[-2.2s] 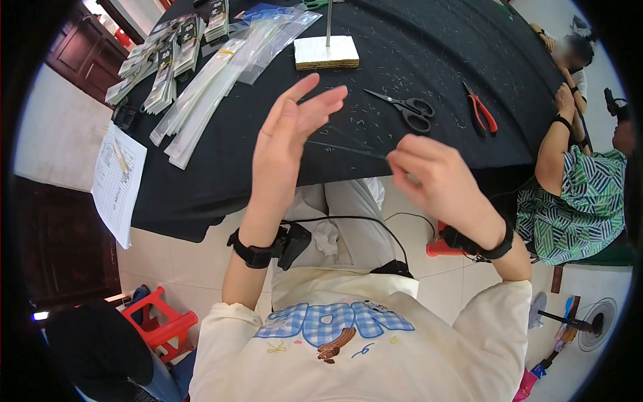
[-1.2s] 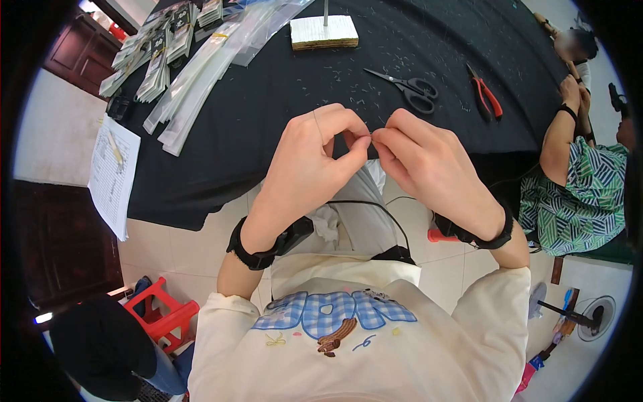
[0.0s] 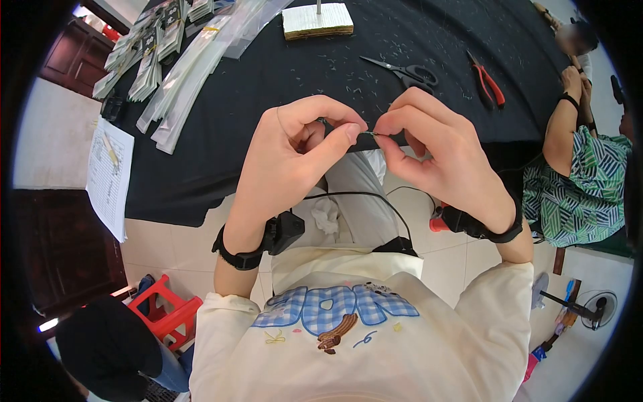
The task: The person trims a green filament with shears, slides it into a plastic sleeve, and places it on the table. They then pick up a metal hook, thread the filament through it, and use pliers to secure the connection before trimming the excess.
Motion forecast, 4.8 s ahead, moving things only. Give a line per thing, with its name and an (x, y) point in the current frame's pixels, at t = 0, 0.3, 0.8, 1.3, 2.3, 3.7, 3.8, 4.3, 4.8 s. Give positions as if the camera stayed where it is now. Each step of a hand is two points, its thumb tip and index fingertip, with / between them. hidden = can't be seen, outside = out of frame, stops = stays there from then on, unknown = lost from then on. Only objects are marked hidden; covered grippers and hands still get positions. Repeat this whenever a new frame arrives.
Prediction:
thin green filament: (366, 132) (368, 138) (369, 146) (366, 140) (365, 146) (360, 131) stops
left hand: (349, 133)/(351, 129) (353, 141)/(355, 137) (356, 146)/(353, 143) (352, 145)/(348, 143) (352, 149)/(349, 150) (355, 135)/(349, 132) (351, 137)/(349, 134) (348, 141)/(343, 137) (346, 147)/(343, 141)
right hand: (390, 147)/(391, 135) (387, 150)/(391, 139) (389, 154)/(389, 141) (385, 152)/(390, 143) (385, 154)/(386, 142) (376, 139)/(374, 133) stops

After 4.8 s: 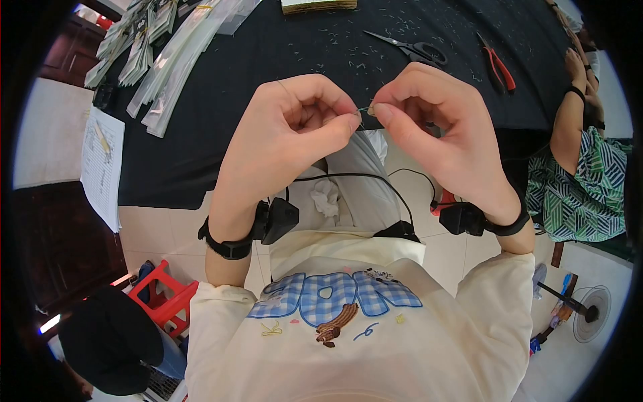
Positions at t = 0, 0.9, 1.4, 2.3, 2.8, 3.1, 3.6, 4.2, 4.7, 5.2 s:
thin green filament: (363, 110) (361, 112) (360, 113) (358, 119) (358, 127) (359, 132) (352, 107) (356, 110) stops
left hand: (351, 127)/(347, 121) (352, 116)/(347, 116) (351, 114)/(346, 114) (348, 129)/(342, 131) (344, 135)/(339, 137) (346, 141)/(339, 141) (338, 109)/(340, 114) (341, 113)/(345, 119) (350, 118)/(347, 117) (348, 112)/(345, 113)
right hand: (387, 116)/(386, 113) (383, 119)/(381, 113) (380, 124)/(378, 114) (374, 127)/(375, 118) (368, 140)/(376, 126) (374, 131)/(378, 123) (375, 128)/(372, 119) (371, 127)/(368, 117) (373, 130)/(373, 122) (378, 129)/(378, 121)

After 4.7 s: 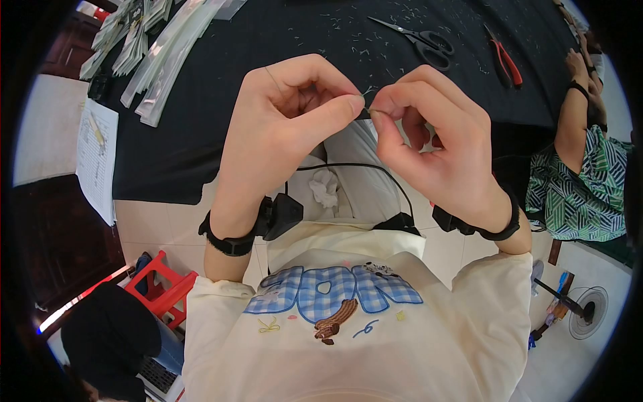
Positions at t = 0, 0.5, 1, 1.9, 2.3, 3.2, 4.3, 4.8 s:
thin green filament: (367, 100) (365, 97) (364, 87) (363, 85) (366, 83) (362, 67) (368, 83) (361, 83)
left hand: (357, 103)/(354, 103) (355, 97)/(351, 99) (351, 84)/(353, 93) (352, 84)/(354, 93) (355, 82)/(356, 90) (351, 81)/(355, 77) (356, 87)/(364, 89) (352, 86)/(360, 87)
right hand: (382, 117)/(383, 108) (387, 116)/(388, 107) (379, 118)/(381, 99) (380, 105)/(386, 93) (381, 106)/(388, 94) (382, 90)/(366, 87) (380, 95)/(371, 86) (376, 101)/(371, 84)

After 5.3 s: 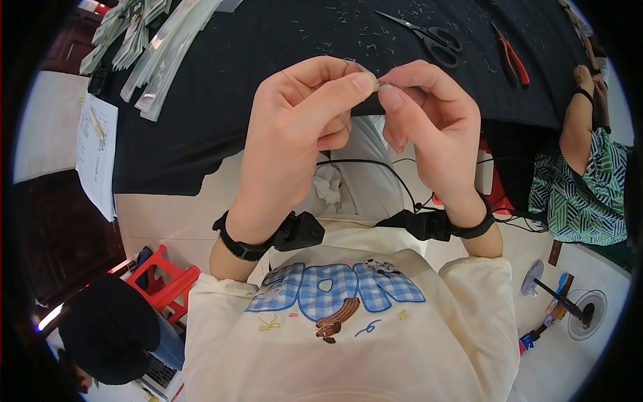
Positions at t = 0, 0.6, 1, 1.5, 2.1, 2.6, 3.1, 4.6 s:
thin green filament: (374, 80) (378, 85) (378, 86) (376, 83) (379, 88) (378, 92) (381, 93) (395, 100)
left hand: (361, 81)/(370, 85) (363, 79)/(374, 91) (359, 82)/(368, 98) (359, 75)/(366, 93) (364, 81)/(373, 93) (363, 85)/(373, 99) (367, 85)/(377, 100) (380, 96)/(390, 108)
right hand: (384, 99)/(381, 83) (377, 100)/(387, 89) (379, 96)/(390, 88) (378, 99)/(386, 85) (377, 98)/(388, 90) (378, 105)/(385, 93) (380, 107)/(389, 98) (391, 109)/(401, 99)

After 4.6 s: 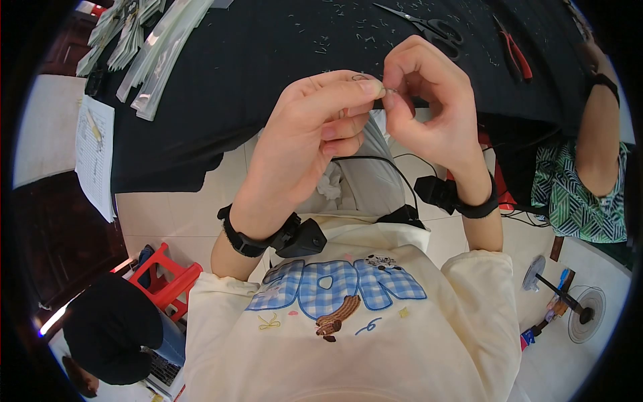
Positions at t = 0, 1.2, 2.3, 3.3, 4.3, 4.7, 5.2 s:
thin green filament: (384, 88) (382, 89) (378, 89) (374, 104) (369, 61) (351, 27) (346, 26)
left hand: (367, 84)/(379, 96) (366, 82)/(378, 94) (360, 83)/(374, 92) (366, 94)/(360, 117) (355, 53)/(366, 62) (338, 20)/(332, 36) (333, 19)/(321, 37)
right hand: (381, 98)/(391, 87) (381, 100)/(390, 86) (378, 98)/(388, 86) (384, 103)/(387, 101) (368, 70)/(375, 61) (360, 41)/(362, 31) (352, 35)/(357, 28)

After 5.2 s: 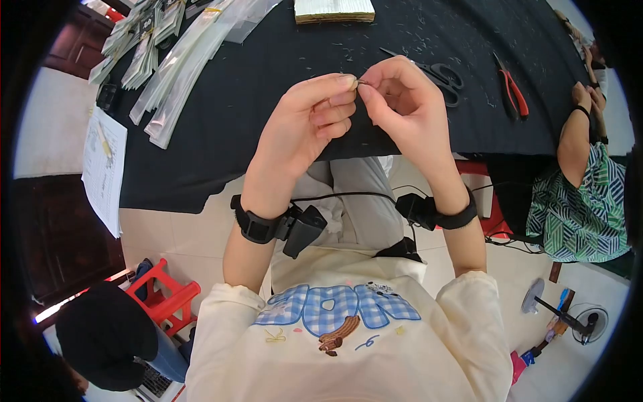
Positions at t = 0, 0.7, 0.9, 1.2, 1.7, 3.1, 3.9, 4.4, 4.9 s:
thin green filament: (357, 82) (361, 85) (360, 85) (360, 87) (360, 93) (366, 107) (372, 115) (374, 103) (382, 109)
left hand: (345, 75)/(333, 94) (349, 81)/(353, 92) (348, 79)/(350, 91) (347, 79)/(346, 94) (347, 86)/(334, 104) (380, 112)/(379, 117) (381, 121)/(381, 125) (380, 116)/(379, 121) (376, 109)/(378, 112)
right hand: (361, 92)/(367, 84) (362, 95)/(371, 87) (361, 97)/(368, 88) (362, 95)/(368, 87) (365, 95)/(370, 85) (363, 101)/(368, 103) (370, 111)/(374, 113) (380, 98)/(376, 99) (397, 110)/(390, 103)

